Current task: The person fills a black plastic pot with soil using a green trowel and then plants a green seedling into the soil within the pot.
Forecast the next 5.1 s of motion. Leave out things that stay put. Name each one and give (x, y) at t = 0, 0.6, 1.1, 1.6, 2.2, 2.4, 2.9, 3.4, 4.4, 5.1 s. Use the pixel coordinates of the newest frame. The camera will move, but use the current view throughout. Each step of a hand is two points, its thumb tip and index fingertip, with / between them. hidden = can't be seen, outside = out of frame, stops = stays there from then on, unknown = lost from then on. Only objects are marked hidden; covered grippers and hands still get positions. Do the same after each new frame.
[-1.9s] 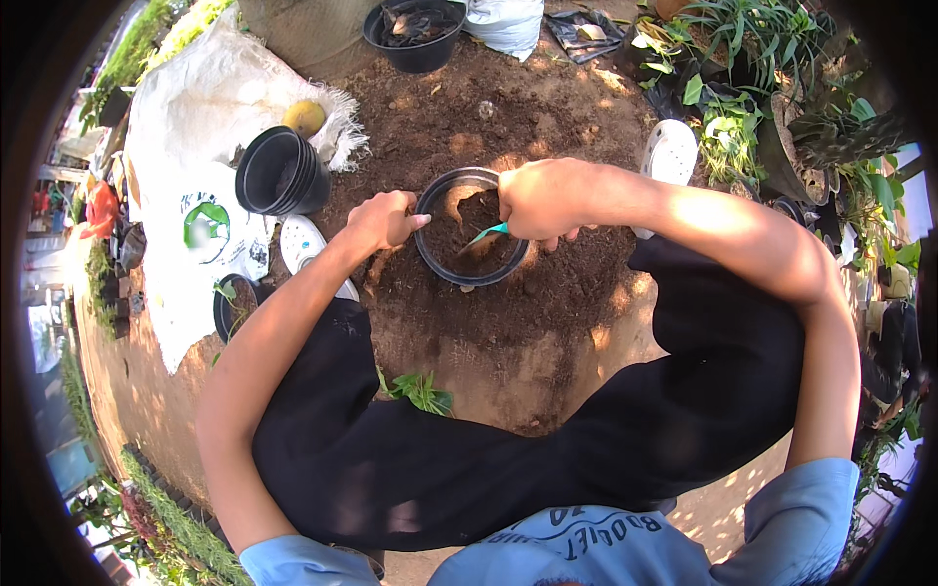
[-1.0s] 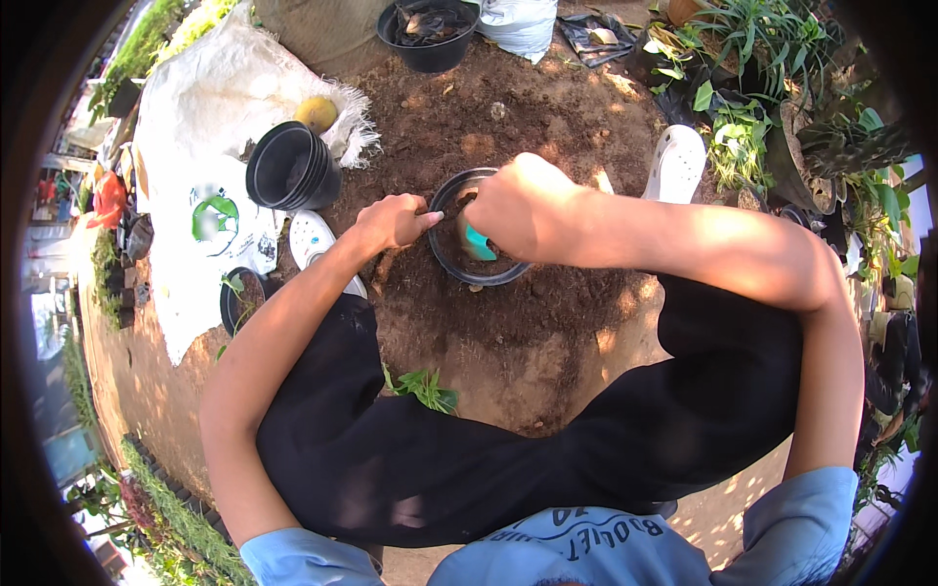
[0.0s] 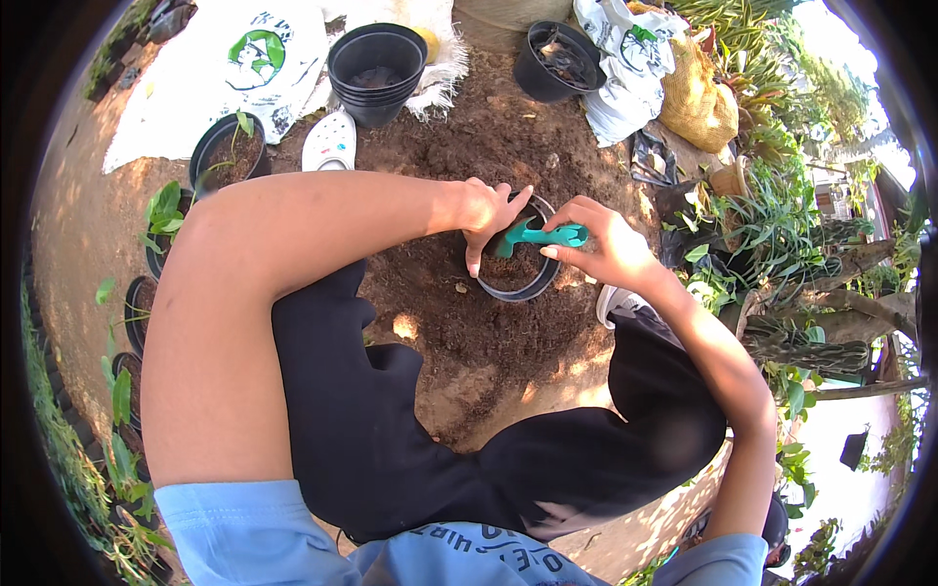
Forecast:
green hand trowel: (531, 236) (550, 267) (550, 251) (556, 250) (549, 233) (537, 254) (544, 253) (539, 253) (538, 251) (546, 255)
left hand: (468, 282)/(524, 190) (469, 276)/(528, 186) (464, 275)/(522, 185) (465, 268)/(526, 185) (458, 264)/(520, 180) (453, 266)/(517, 181) stops
right hand: (553, 256)/(557, 231) (581, 282)/(586, 276) (584, 262)/(582, 251) (575, 262)/(576, 252) (571, 244)/(580, 240) (558, 256)/(565, 251) (561, 254)/(566, 250) (558, 260)/(558, 250) (558, 258)/(559, 249) (564, 263)/(567, 254)

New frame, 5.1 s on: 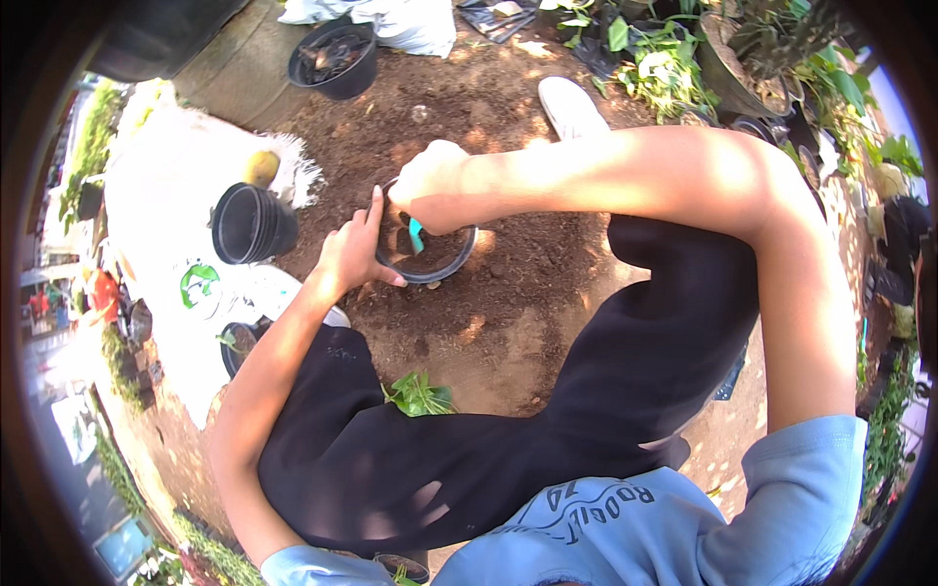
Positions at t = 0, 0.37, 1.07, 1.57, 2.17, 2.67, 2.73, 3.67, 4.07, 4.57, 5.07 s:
green hand trowel: (415, 230) (420, 227) (429, 225) (427, 229) (424, 234) (427, 230) (421, 229) (437, 229) (426, 227) (411, 224) (427, 230)
right hand: (434, 219)/(433, 207) (442, 220)/(437, 206) (446, 213)/(444, 200) (441, 214)/(436, 198) (445, 221)/(440, 206) (435, 211)/(433, 197) (433, 211)/(431, 197) (442, 205)/(446, 188) (448, 215)/(440, 198) (436, 212)/(427, 194) (441, 221)/(440, 200)

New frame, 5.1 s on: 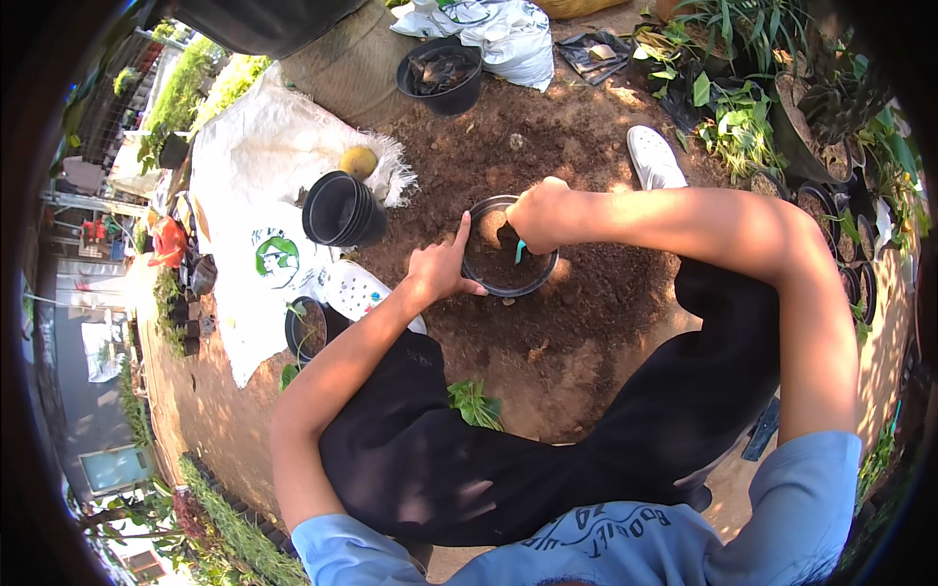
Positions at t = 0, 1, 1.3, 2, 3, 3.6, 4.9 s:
green hand trowel: (520, 248) (512, 246) (518, 255) (503, 250) (509, 240) (535, 228) (516, 240)
right hand: (534, 242)/(535, 223) (524, 236)/(530, 223) (540, 239)/(535, 228) (515, 243)/(504, 231) (492, 206)/(508, 221) (555, 176)/(549, 176) (553, 170)/(527, 218)

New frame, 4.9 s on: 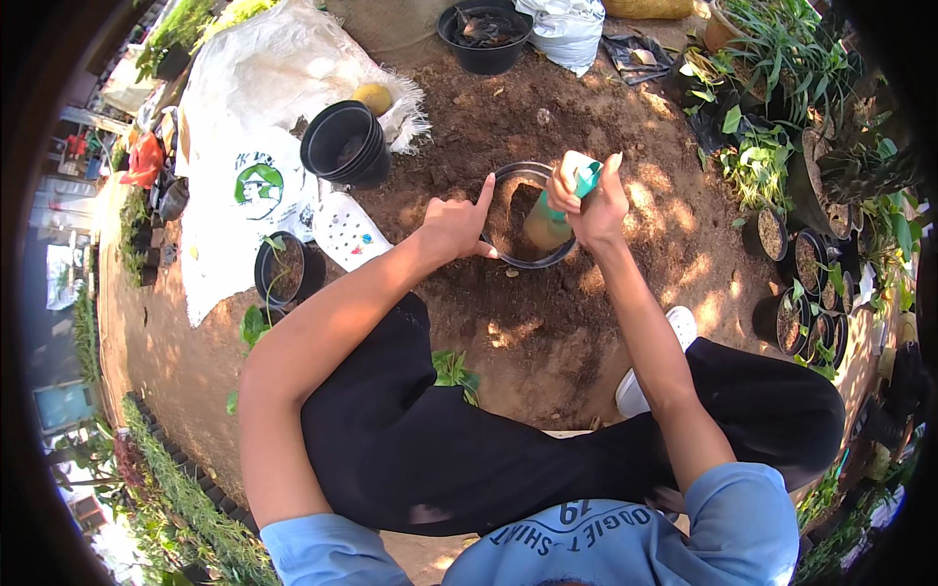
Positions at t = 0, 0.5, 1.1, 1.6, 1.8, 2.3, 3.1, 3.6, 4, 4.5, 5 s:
green hand trowel: (557, 208) (563, 206) (548, 197) (540, 210) (560, 180) (544, 189) (552, 199) (559, 214) (568, 218) (574, 214) (562, 211)
left hand: (494, 259)/(488, 176) (490, 262)/(486, 178) (491, 258)/(484, 174) (507, 257)/(486, 175) (507, 258)/(489, 174) (503, 258)/(488, 173) (490, 232)/(472, 168) (484, 214)/(484, 166) (489, 218)/(488, 161) (486, 222)/(485, 165) (484, 228)/(488, 162)
right hand: (613, 149)/(572, 189) (629, 147)/(598, 171) (571, 164)/(564, 192) (589, 157)/(576, 186) (607, 136)/(591, 164) (587, 142)/(574, 168) (570, 199)/(561, 179) (598, 227)/(595, 217) (603, 239)/(601, 230) (598, 217)/(602, 207) (593, 219)/(599, 215)

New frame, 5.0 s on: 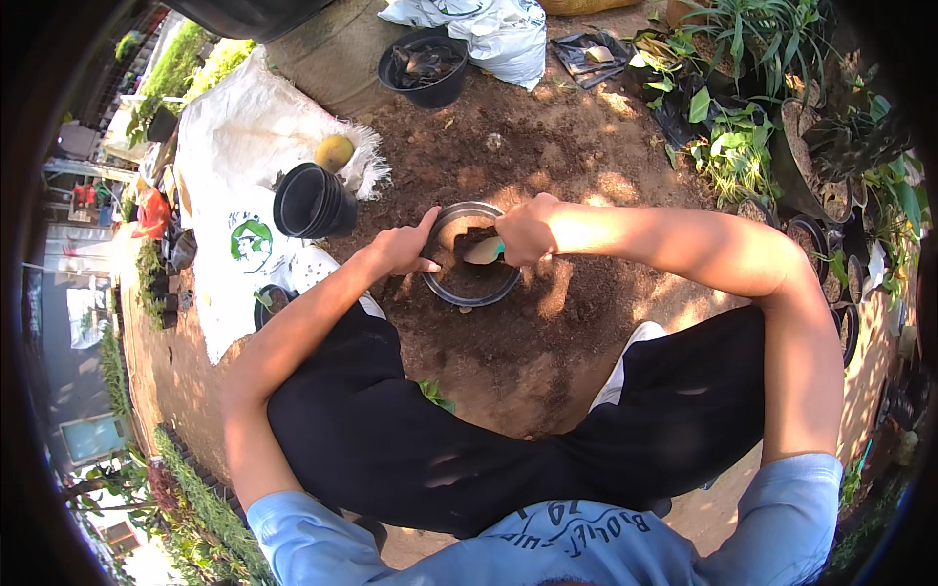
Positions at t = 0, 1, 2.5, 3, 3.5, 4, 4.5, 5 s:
green hand trowel: (494, 249) (483, 239) (490, 266) (492, 269) (481, 268) (494, 273) (489, 265) (495, 277)
left hand: (434, 269)/(432, 204) (450, 289)/(441, 211) stops
right hand: (524, 253)/(536, 246) (524, 243)/(511, 232) (509, 255)/(515, 264) (512, 274)/(521, 280) (494, 259)/(505, 266) (509, 271)/(521, 269) (523, 282)/(530, 271) (512, 270)/(529, 275)

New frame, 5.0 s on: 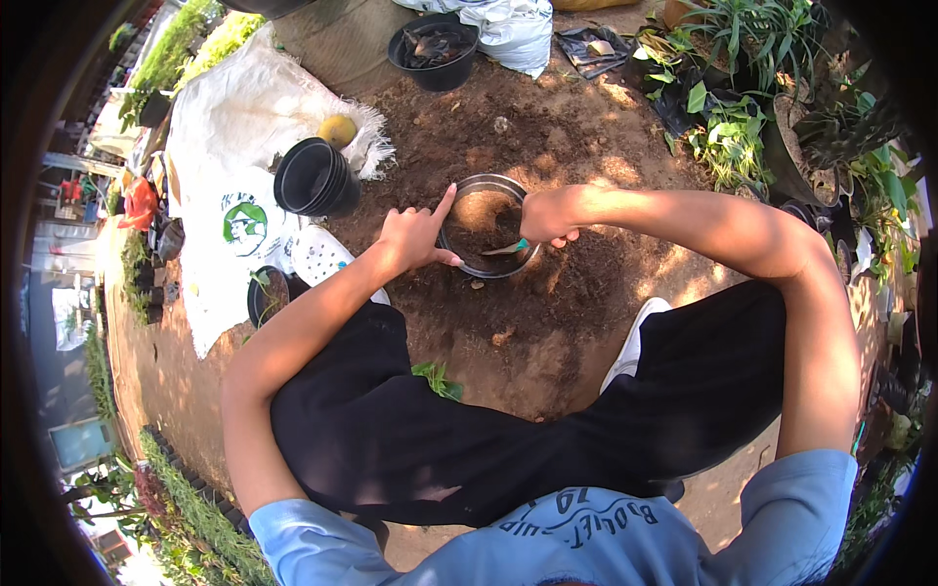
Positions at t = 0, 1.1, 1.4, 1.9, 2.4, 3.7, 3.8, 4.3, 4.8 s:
green hand trowel: (516, 246) (517, 239) (520, 241) (513, 234) (484, 228) (519, 238) (504, 220) (512, 239) (514, 206)
left hand: (457, 268)/(452, 185) (467, 260)/(440, 188) (451, 234)/(440, 234) (437, 227)/(425, 227) (435, 231)/(424, 232) (444, 231)/(428, 234) (441, 234)/(424, 237) (445, 231)/(427, 231) (438, 238)/(430, 231)
right hand: (532, 238)/(550, 244) (535, 230)/(551, 239) (541, 232)/(557, 241) (538, 218)/(543, 216) (526, 226)/(508, 221) (553, 232)/(539, 228) (537, 224)/(532, 215) (541, 236)/(549, 232) (538, 194)/(541, 194)

